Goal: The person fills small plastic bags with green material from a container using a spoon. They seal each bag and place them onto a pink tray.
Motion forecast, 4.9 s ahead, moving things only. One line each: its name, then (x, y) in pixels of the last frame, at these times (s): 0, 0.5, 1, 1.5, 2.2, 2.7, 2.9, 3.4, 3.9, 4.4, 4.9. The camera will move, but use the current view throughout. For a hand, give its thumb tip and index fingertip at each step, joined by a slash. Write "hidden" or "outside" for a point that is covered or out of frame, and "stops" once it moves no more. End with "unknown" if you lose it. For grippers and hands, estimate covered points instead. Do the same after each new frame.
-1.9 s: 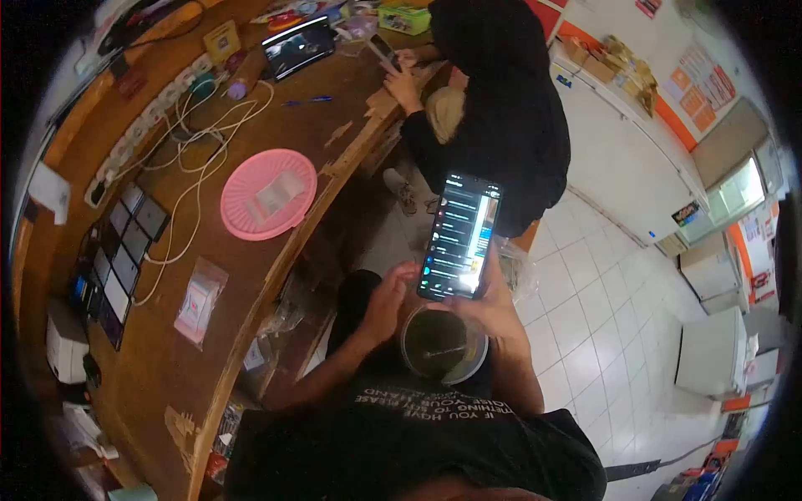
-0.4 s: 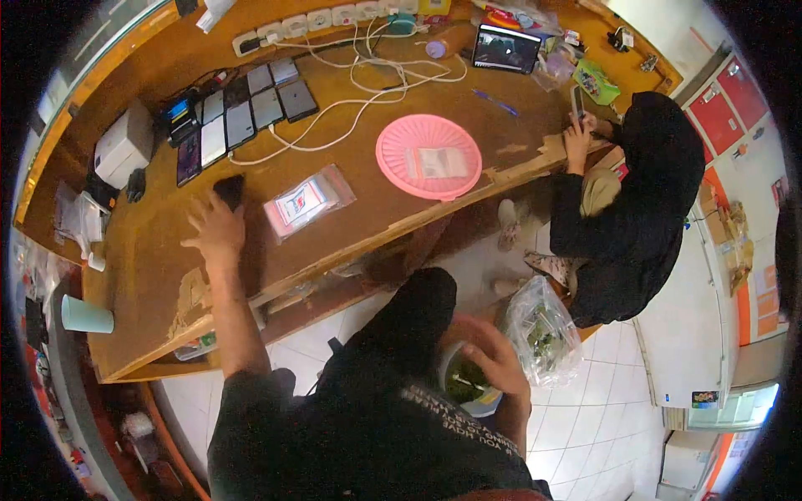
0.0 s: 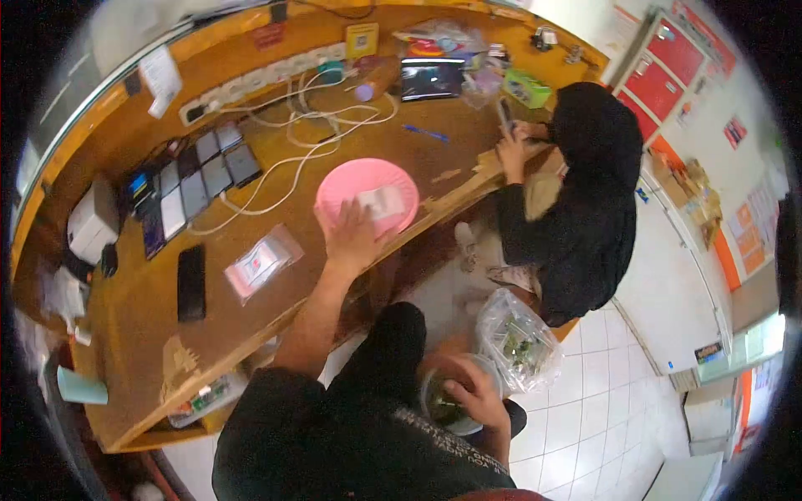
small clear plastic bag: hidden (400, 202) (492, 360) (477, 394) (481, 393) (487, 377) (494, 373) (486, 385) (490, 374) (497, 365) (481, 366)
left hand: (391, 232)/(369, 205) (386, 206)/(385, 195) (486, 347)/(488, 343) (482, 390)/(485, 384) (485, 389)/(486, 383) (475, 378)/(472, 371) (488, 369)/(490, 354) (480, 400)/(497, 373) (468, 385)/(465, 390) (243, 180)/(247, 167) (233, 169)/(236, 161)
right hand: (445, 384)/(442, 355) (515, 357)/(517, 344) (503, 356)/(503, 351) (487, 394)/(493, 387) (481, 394)/(484, 388) (487, 384)/(490, 389) (493, 386)/(496, 393) (483, 389)/(490, 386) (518, 386)/(513, 382) (505, 373)/(507, 359) (481, 370)/(484, 360)

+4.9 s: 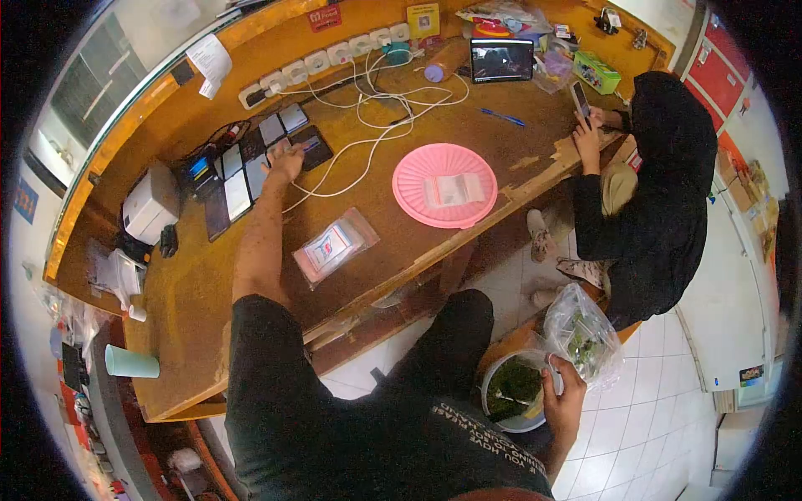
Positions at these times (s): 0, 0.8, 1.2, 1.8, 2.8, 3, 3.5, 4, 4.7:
small clear plastic bag: (549, 367) (527, 360) (523, 385) (483, 368) (505, 365) (518, 373) (542, 385) (540, 374) (537, 381)
black spoon: hidden hidden hidden (515, 394) (553, 394) (559, 396) (568, 400) (576, 396) hidden
left hand: (301, 151)/(303, 143) (445, 335)/(474, 299) (519, 395)/(540, 372) (487, 340)/(511, 354) (505, 382)/(514, 353) (515, 391)/(526, 362) (538, 398)/(553, 376) (540, 385)/(546, 362) (544, 366)/(544, 368)
right hand: (548, 371)/(553, 361) (537, 378)/(539, 364) (527, 397)/(527, 382) (516, 399)/(512, 392) (576, 402)/(566, 396) (586, 408)/(578, 402) (589, 408)/(583, 406) (598, 412)/(589, 407) (548, 389)/(550, 384)

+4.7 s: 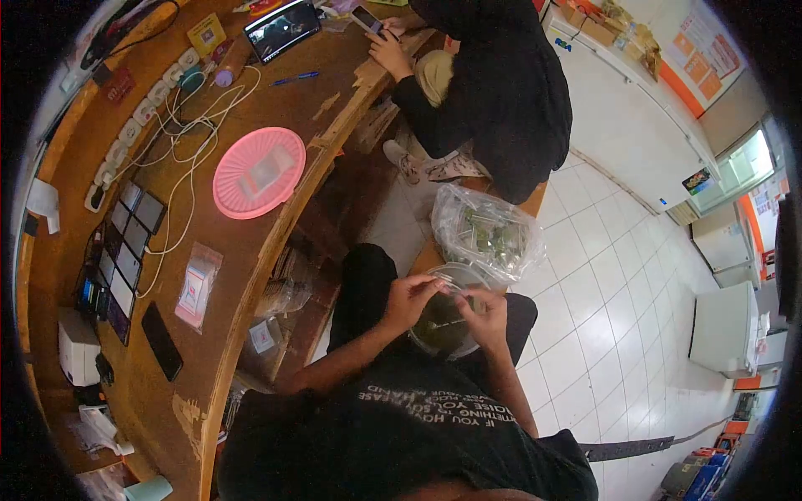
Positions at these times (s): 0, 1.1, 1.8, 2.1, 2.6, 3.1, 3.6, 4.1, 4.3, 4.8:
small clear plastic bag: (444, 298) (447, 283) (451, 267) (444, 271) (443, 275) (444, 280) (440, 276) (437, 273) (438, 283) (438, 289)
left hand: (438, 281)/(443, 282) (439, 264)/(442, 262) (434, 262)/(436, 259) (428, 264)/(429, 260) (432, 269)/(431, 262) (436, 275)/(436, 272) (429, 270)/(428, 265) (421, 269)/(420, 264) (426, 276)/(424, 269) (432, 281)/(432, 278)
right hand: (460, 299)/(460, 294) (456, 284)/(455, 282) (465, 279)/(464, 278) (462, 274)/(460, 275) (456, 274)/(456, 276) (451, 278)/(451, 275) (455, 273)/(450, 274) (459, 275)/(456, 278) (454, 277)/(450, 280) (447, 281)/(443, 283)

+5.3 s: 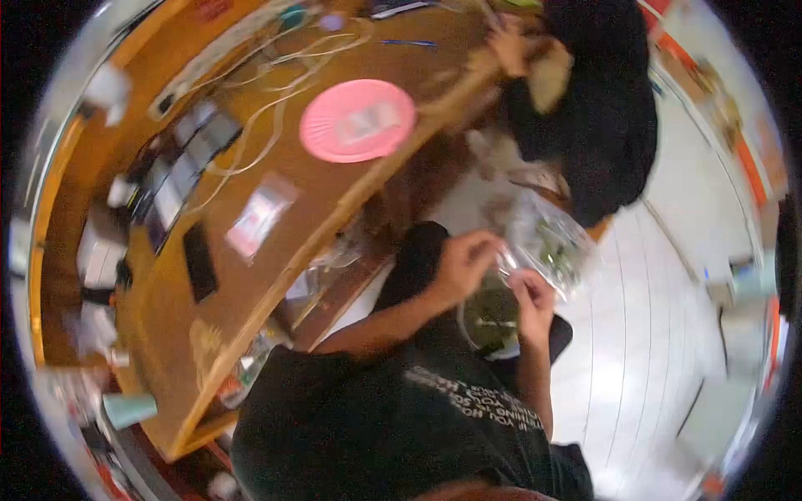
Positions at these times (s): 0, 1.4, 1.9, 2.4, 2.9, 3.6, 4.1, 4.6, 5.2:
small clear plastic bag: hidden (355, 127) (347, 126) (453, 175) (507, 261) (507, 292) (525, 275) (487, 265) (474, 265)
left hand: (499, 247)/(501, 248) (338, 113)/(320, 106) (327, 108)/(321, 100) (415, 154)/(437, 161) (494, 245)/(491, 236) (501, 292)/(496, 286) (515, 273)/(520, 260) (487, 282)/(497, 251) (476, 279)/(484, 251)
right hand: (513, 278)/(512, 277) (603, 303)/(606, 301) (590, 289)/(594, 283) (530, 277)/(538, 259) (522, 277)/(523, 270) (505, 297)/(507, 299) (525, 288)/(530, 292) (533, 292)/(533, 290) (507, 288)/(507, 282)

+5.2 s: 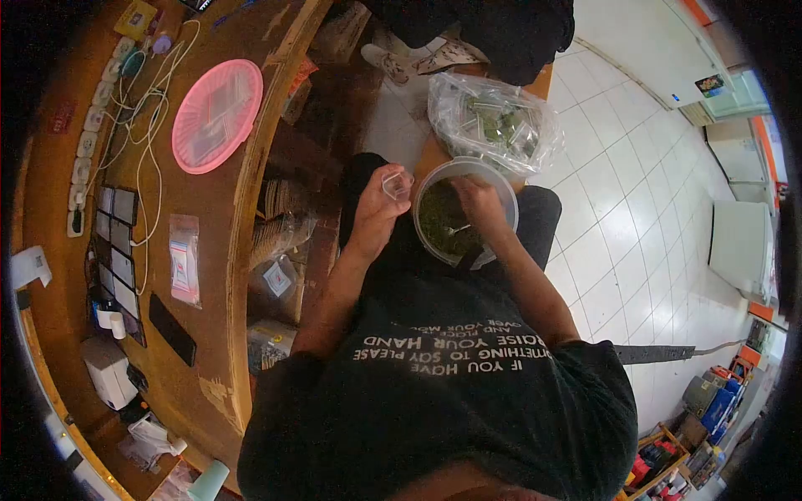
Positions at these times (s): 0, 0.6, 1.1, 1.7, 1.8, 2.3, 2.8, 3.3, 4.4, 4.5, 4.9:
small clear plastic bag: (397, 188) (399, 186) (433, 196) (468, 195) (467, 193) (448, 177) (464, 194) (463, 193) (405, 140) (453, 161) hidden
black spoon: (461, 200) (483, 193) (510, 194) (503, 195) (505, 192) (516, 182) hidden hidden hidden hidden hidden
left hand: (405, 203)/(402, 166) (417, 202)/(398, 168) (445, 214)/(434, 177) (481, 207)/(469, 177) (477, 203)/(465, 174) (451, 182)/(443, 162) (453, 190)/(461, 186) (448, 187)/(455, 185) (371, 130)/(379, 128) (436, 155)/(435, 138) (267, 113)/(225, 95)
right hand: (459, 189)/(457, 182) (500, 185)/(492, 186) (545, 190)/(533, 188) (533, 199)/(531, 192) (537, 194)/(533, 187) (541, 191)/(533, 196) (473, 207)/(473, 194) (475, 197)/(473, 190) (486, 169)/(485, 157) (472, 160)/(478, 138) (534, 123)/(554, 107)

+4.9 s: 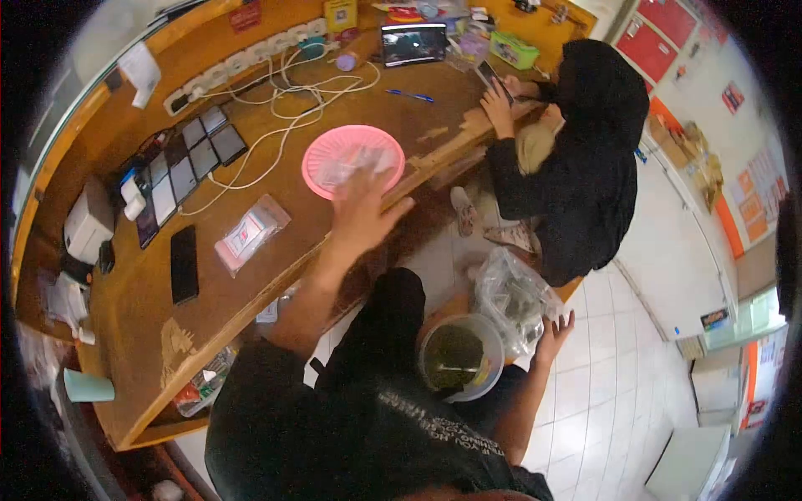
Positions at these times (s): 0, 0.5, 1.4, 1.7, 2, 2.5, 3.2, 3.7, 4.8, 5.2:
small clear plastic bag: hidden (348, 164) (491, 352) (486, 354) (496, 350) (513, 369) (500, 328) (473, 348) (482, 340) (439, 307)
left hand: (407, 204)/(391, 167) (353, 162)/(326, 147) (484, 346)/(491, 348) (477, 359)/(493, 356) (487, 345)/(492, 327) (515, 371)/(513, 365) (483, 337)/(481, 322) (481, 365)/(492, 337) (487, 346)/(498, 325) (435, 318)/(451, 296)
right hand: (549, 316)/(569, 310) (537, 340)/(547, 329) (498, 354)/(492, 341) (491, 359)/(489, 352) (500, 352)/(501, 346) (510, 373)/(509, 376) (490, 343)/(499, 343) (489, 355)/(490, 361) (503, 347)/(497, 343) (468, 366)/(461, 356)

